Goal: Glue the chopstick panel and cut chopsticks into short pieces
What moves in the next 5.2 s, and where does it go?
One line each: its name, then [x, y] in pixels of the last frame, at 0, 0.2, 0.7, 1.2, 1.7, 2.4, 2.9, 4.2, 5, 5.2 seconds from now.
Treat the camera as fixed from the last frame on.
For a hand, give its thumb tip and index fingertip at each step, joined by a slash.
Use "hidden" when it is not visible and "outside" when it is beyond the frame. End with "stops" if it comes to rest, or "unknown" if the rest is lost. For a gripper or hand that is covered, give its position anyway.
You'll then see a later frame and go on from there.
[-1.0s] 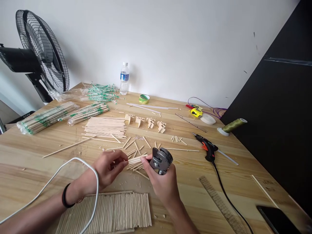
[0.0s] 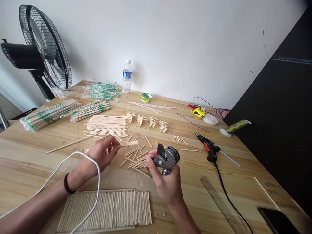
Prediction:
gray pipe cutter: [167, 159] [167, 159] [165, 159] [164, 159] [167, 163] [189, 153] [193, 153] [192, 152] [187, 154] [176, 155]
long wooden chopstick: hidden hidden hidden [120, 145] [139, 160] [147, 153] [151, 150] [152, 149] [154, 144] [160, 153]
small strip of short chopstick pieces: [127, 144] [80, 141] [81, 137] [125, 141] [114, 179] [84, 153] [116, 153] [127, 151] [127, 147] [129, 152]
left hand: [117, 145]/[116, 148] [109, 137]/[109, 138] [106, 137]/[106, 140] [113, 141]/[115, 144] [126, 154]/[125, 159] [121, 152]/[114, 152] [122, 152]/[120, 155] [121, 152]/[119, 156] [122, 149]/[117, 154] [123, 153]/[120, 159]
right hand: [148, 157]/[149, 157] [148, 158]/[148, 158] [148, 158]/[147, 162] [147, 158]/[146, 161] [143, 164]/[139, 157] [166, 148]/[166, 152] [170, 146]/[170, 149] [168, 146]/[168, 148] [173, 147]/[167, 148] [164, 150]/[163, 146]

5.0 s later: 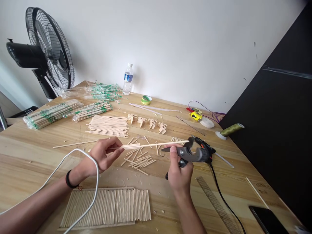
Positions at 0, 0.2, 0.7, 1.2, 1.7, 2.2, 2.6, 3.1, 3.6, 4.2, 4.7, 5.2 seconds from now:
gray pipe cutter: [185, 154] [175, 155] [153, 166] [153, 166] [153, 161] [153, 156] [142, 156] [153, 156] [157, 151] [160, 145] [168, 150] [179, 152]
long wooden chopstick: [155, 144] [161, 153] [170, 164] [172, 167] [169, 159] [160, 146] [146, 141] [157, 132] [160, 130] [146, 158] [147, 153] [152, 155]
small strip of short chopstick pieces: [129, 147] [131, 152] [137, 160] [137, 162] [135, 160] [110, 155] [93, 152] stops
left hand: [124, 148]/[120, 154] [126, 152]/[123, 158] [129, 161]/[128, 165] [130, 164]/[129, 168] [132, 162]/[129, 168] [122, 151]/[123, 149] [135, 163]/[144, 146] [158, 163]/[158, 151] [164, 151]/[161, 141] [126, 146]/[131, 148] [131, 165]/[141, 162] [129, 160]/[130, 165]
right hand: [173, 147]/[167, 148] [164, 150]/[163, 147] [149, 155]/[148, 149] [150, 154]/[147, 153] [153, 157]/[147, 154] [152, 156]/[152, 163] [145, 159]/[144, 158] [149, 156]/[148, 157] [153, 149]/[153, 153] [155, 149]/[154, 156] [154, 152]/[148, 158] [161, 150]/[158, 153]

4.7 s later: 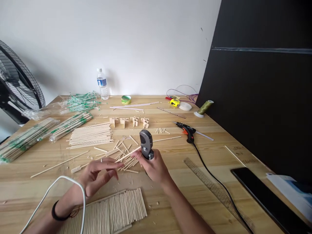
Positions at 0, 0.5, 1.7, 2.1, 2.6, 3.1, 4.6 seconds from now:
gray pipe cutter: [147, 145] [155, 144] [153, 143] [151, 146] [150, 147] [146, 153] [132, 163]
long wooden chopstick: [128, 155] [132, 155] [131, 152] [131, 152] [131, 153] [132, 155] [133, 160]
small strip of short chopstick pieces: [79, 168] [79, 168] [120, 158] [122, 159] [122, 159] [120, 159] [119, 165]
left hand: [114, 171]/[124, 165] [112, 166]/[115, 171] [113, 163]/[113, 170] [115, 165]/[114, 173] [116, 164]/[111, 173] [112, 165]/[112, 169] [112, 169]/[114, 171]
right hand: [134, 151]/[132, 159] [139, 148]/[137, 151] [138, 146]/[139, 147] [136, 148]/[135, 150] [136, 149]/[134, 152] [139, 151]/[136, 146] [137, 159]/[128, 155]

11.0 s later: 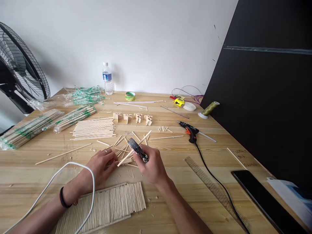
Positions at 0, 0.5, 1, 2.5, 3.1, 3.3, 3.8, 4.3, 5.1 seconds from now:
gray pipe cutter: [138, 150] [138, 150] [139, 150] [147, 144] [139, 148] [140, 148] [140, 147] [139, 149] [136, 152]
long wooden chopstick: [135, 148] [134, 149] [135, 149] [141, 145] [136, 146] [137, 146] [137, 146] [135, 148] [134, 148]
left hand: [118, 160]/[115, 166] [118, 160]/[116, 166] [119, 160]/[115, 166] [118, 159]/[117, 163] [112, 157]/[109, 158] [109, 156]/[108, 160] [117, 158]/[115, 163] [118, 163]/[120, 166] [119, 159]/[117, 168]
right hand: [135, 154]/[140, 160] [134, 154]/[140, 162] [134, 152]/[140, 161] [138, 147]/[147, 160] [137, 151]/[142, 159] [137, 151]/[142, 159] [137, 151]/[143, 159] [138, 151]/[140, 158] [138, 154]/[135, 153]

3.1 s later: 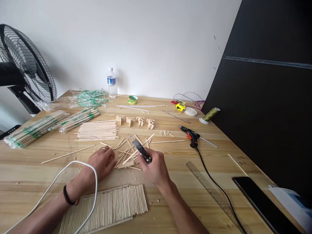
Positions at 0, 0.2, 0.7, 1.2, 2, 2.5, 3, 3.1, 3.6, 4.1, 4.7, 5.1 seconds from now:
gray pipe cutter: [142, 151] [142, 151] [143, 150] [142, 152] [139, 155] [139, 162] [139, 155] [138, 154] [139, 150] [137, 149] [146, 140] [144, 142]
long wooden chopstick: [139, 149] [139, 149] [140, 149] [138, 150] [137, 151] [140, 157] [138, 152] [137, 151] [135, 148] [133, 146] [139, 141] [140, 140]
small strip of short chopstick pieces: hidden hidden [125, 154] [126, 157] [126, 158] [127, 160] [125, 160] [124, 159] [125, 154] [116, 150] stops
left hand: [115, 159]/[112, 160] [112, 158]/[111, 161] [120, 159]/[118, 165] [122, 165]/[124, 167] [123, 161]/[120, 170] [120, 166]/[123, 168] [118, 166]/[124, 162] [119, 165]/[124, 162] [121, 158]/[123, 163] [113, 152]/[113, 152] [112, 155]/[114, 151] [112, 155]/[115, 151]
right hand: [139, 154]/[144, 162] [140, 153]/[145, 162] [140, 153]/[145, 162] [140, 153]/[143, 160] [140, 157]/[138, 156] [139, 156]/[135, 154] [142, 157]/[136, 153] [141, 157]/[136, 154] [136, 151]/[140, 158] [133, 151]/[139, 158] [140, 143]/[146, 154] [140, 146]/[144, 153]

